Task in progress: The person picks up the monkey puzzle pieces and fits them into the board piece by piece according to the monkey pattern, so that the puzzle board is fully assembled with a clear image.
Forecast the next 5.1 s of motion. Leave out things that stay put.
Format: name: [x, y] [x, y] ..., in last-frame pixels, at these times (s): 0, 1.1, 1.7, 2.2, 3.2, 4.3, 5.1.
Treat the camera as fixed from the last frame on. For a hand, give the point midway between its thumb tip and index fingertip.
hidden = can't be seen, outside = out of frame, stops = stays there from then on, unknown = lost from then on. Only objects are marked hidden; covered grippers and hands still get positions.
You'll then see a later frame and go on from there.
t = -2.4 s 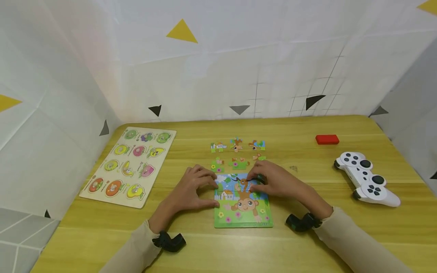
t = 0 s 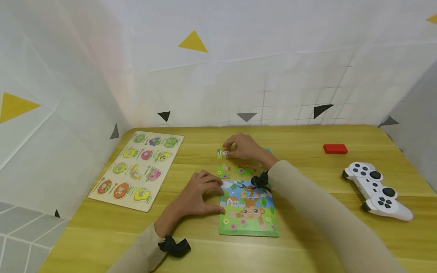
puzzle piece with white house: [223, 154] [223, 152] [224, 151] [227, 148] [239, 178] [232, 201] [232, 202]
right hand: [229, 152] [227, 153] [228, 152] [230, 148] [243, 179] [238, 208] [234, 208]

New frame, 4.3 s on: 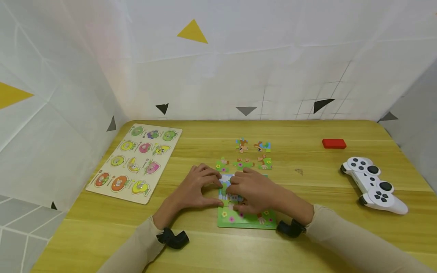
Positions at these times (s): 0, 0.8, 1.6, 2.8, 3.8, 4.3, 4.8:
right hand: [236, 202] [233, 202] [236, 188] [247, 143] [243, 144] [245, 138] [248, 136]

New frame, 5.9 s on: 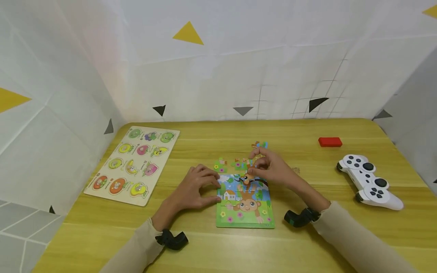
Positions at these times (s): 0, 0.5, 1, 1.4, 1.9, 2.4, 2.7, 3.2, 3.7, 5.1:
puzzle piece with monkey eye and body: [247, 177] [246, 197] [243, 197] [243, 198] [242, 198] [242, 199] [242, 198] stops
right hand: [254, 166] [248, 188] [245, 192] [245, 193] [245, 204] [245, 204] [245, 205] [254, 182] [268, 157] [270, 144]

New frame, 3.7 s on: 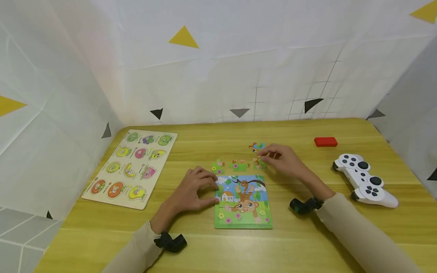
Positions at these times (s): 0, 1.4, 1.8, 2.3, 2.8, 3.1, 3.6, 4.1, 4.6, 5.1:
puzzle piece with monkey eye and blue sky: [257, 147] [258, 145] [260, 142] [263, 145] [262, 151] [261, 160] [256, 182] [256, 198] stops
right hand: [265, 157] [266, 145] [270, 141] [273, 140] [273, 147] [273, 155] [269, 176] [264, 190] [263, 194] [257, 198]

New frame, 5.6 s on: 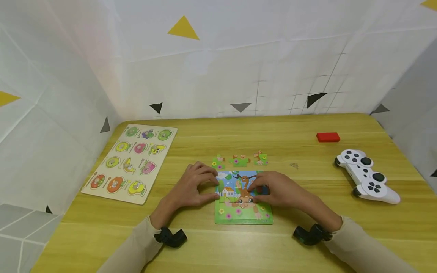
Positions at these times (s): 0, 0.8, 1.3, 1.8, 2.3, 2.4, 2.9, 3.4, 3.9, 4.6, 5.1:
green puzzle piece with yellow flower: [218, 162] [218, 162] [218, 162] [218, 162] [218, 162] [218, 162] [217, 161] [217, 156] [220, 156] [226, 158] [227, 184]
right hand: [255, 198] [253, 193] [241, 171] [228, 158] [222, 161] [222, 162] [222, 161] [221, 154] [224, 150] [232, 154] [234, 178]

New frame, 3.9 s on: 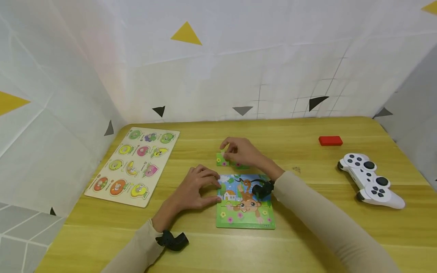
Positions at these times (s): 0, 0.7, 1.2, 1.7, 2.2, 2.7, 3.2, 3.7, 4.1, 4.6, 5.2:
green puzzle piece with yellow flower: [222, 159] [227, 161] [228, 187] [228, 208] [227, 212] stops
right hand: [226, 152] [234, 157] [235, 181] [234, 201] [232, 206] [231, 208] [233, 221] [233, 221] [237, 202] [249, 172] [245, 165]

